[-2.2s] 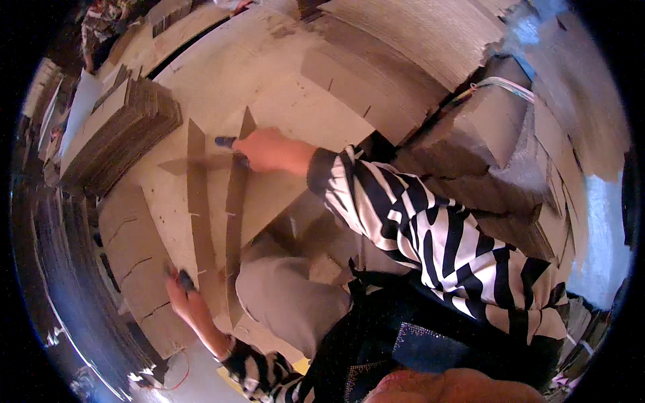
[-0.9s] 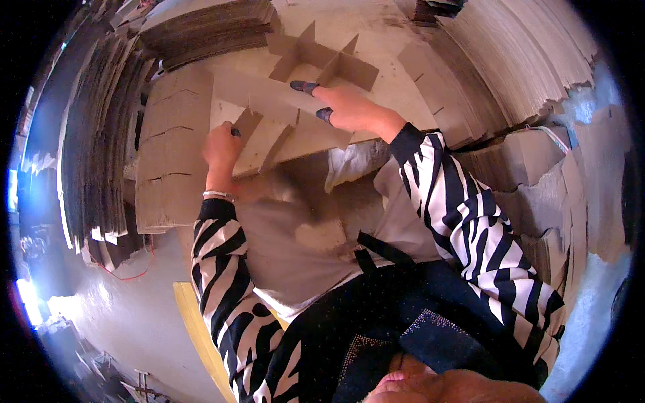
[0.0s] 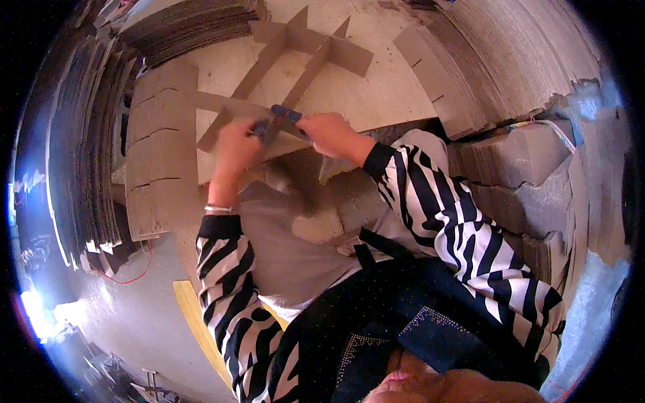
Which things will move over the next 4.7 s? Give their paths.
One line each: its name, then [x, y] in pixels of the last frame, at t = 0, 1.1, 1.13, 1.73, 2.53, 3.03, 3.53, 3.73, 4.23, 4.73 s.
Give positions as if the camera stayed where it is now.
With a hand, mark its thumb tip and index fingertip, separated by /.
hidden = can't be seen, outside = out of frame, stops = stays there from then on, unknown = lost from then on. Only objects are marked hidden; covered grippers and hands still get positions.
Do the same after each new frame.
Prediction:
slotted cardboard divider grid: [282, 81] [281, 86] [283, 85] [263, 103] [262, 115] [263, 104] [267, 87] [156, 61] [37, 121] hidden
short slotted cardboard strip: [252, 112] [249, 116] [251, 115] [245, 149] [255, 156] [255, 154] hidden hidden hidden hidden
short slotted cardboard strip: [421, 69] [421, 69] [421, 69] [419, 75] [261, 79] [257, 86] hidden hidden hidden hidden
left hand: [249, 132]/[249, 118] [212, 126]/[210, 114] [215, 125]/[212, 113] [222, 126]/[218, 114] [214, 130]/[213, 114] [209, 121]/[202, 107] [256, 138]/[250, 109] [152, 139]/[147, 101] [39, 187]/[35, 166] [57, 134]/[50, 120]
right hand: [310, 134]/[300, 129] [309, 141]/[288, 131] [311, 141]/[291, 130] [446, 109]/[448, 100] [318, 99]/[308, 83] [314, 113]/[300, 100] [289, 108]/[278, 99] [315, 78]/[311, 76] [298, 104]/[302, 97] [323, 86]/[324, 74]

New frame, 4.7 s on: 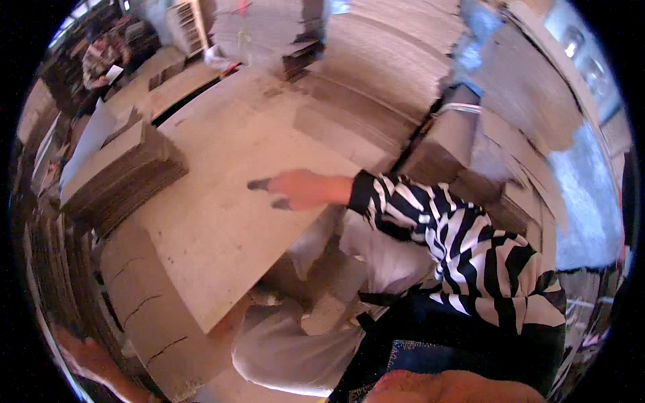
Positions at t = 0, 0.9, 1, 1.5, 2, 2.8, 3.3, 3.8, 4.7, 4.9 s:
bundle of short cardboard strips: [388, 50] [388, 50] [372, 63] [369, 65] [368, 69] [249, 135] [269, 188] [274, 195] [304, 166] [303, 165]
left hand: [75, 321]/[59, 308] [362, 91]/[365, 93] [361, 87]/[366, 91] [346, 81]/[358, 84] [352, 77]/[357, 78] [221, 151]/[225, 147] [266, 185]/[256, 173] [275, 215]/[271, 178] [292, 193]/[289, 182] [302, 188]/[296, 178]
right hand: [279, 204]/[275, 195] [376, 60]/[377, 50] [371, 61]/[373, 49] [372, 65]/[379, 50] [383, 66]/[383, 54] [262, 153]/[263, 116] [278, 208]/[271, 206] [299, 209]/[296, 206] [322, 171]/[326, 167] [329, 172]/[329, 162]

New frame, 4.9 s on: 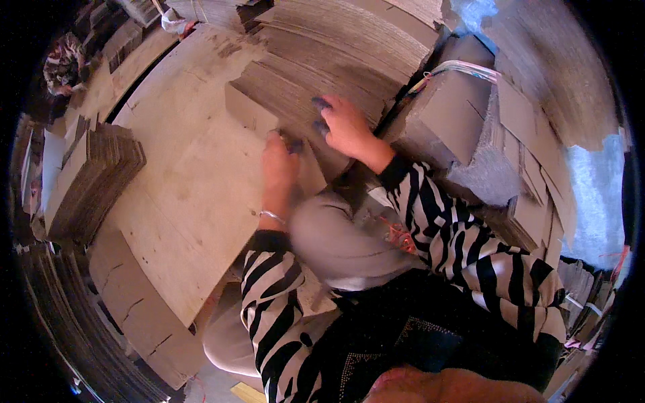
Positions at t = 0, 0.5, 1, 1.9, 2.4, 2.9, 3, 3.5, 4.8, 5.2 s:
bundle of short cardboard strips: [287, 121] [297, 119] outside stops
stack of long slotted cardboard strips: [141, 307] [141, 307] [141, 307] [141, 307] [141, 307] [141, 307] [141, 307] [159, 343] [171, 325] [170, 326]
left hand: [291, 148]/[282, 137] [287, 154]/[277, 149] [220, 364]/[206, 360] [279, 356]/[279, 354] [257, 374]/[259, 369] outside outside [155, 376]/[157, 366] [158, 354]/[147, 339] [159, 359]/[144, 339]
right hand: [324, 126]/[324, 111] [330, 158]/[316, 142] [355, 204]/[350, 185] [357, 234]/[355, 226] [387, 238]/[384, 231] [298, 304]/[278, 288] [242, 330]/[223, 313] [161, 335]/[168, 319] [183, 317]/[180, 301] [181, 316]/[176, 299]

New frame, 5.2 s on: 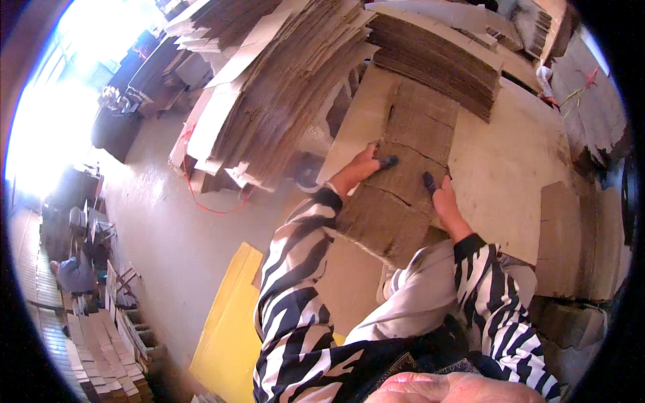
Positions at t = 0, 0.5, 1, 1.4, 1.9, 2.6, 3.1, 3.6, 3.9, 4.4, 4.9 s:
bundle of short cardboard strips: [562, 240] [562, 240] [562, 240] [562, 240] [562, 240] [562, 240] [562, 240] [536, 222] [534, 216] [540, 223] [538, 222]
stack of long slotted cardboard strips: [405, 171] [401, 171] [406, 168] [428, 182] [425, 183] [418, 184] [402, 176] [418, 174] [394, 154] [408, 170] [396, 174]
left hand: [387, 163]/[389, 144] [396, 160]/[390, 144] [399, 161]/[389, 143] [416, 180]/[407, 156] [327, 170]/[343, 169] [361, 156]/[366, 157] [357, 171]/[360, 168] [426, 170]/[420, 154] [435, 160]/[427, 139] [407, 140]/[399, 123] [370, 166]/[367, 159]
right hand: [430, 182]/[435, 174] [429, 175]/[430, 167] [432, 177]/[437, 167] [441, 176]/[444, 162] [413, 184]/[408, 175] [467, 182]/[467, 174] [462, 193]/[462, 190] [537, 256]/[546, 247] [538, 246]/[544, 237] [520, 243]/[522, 234] [408, 182]/[410, 176]

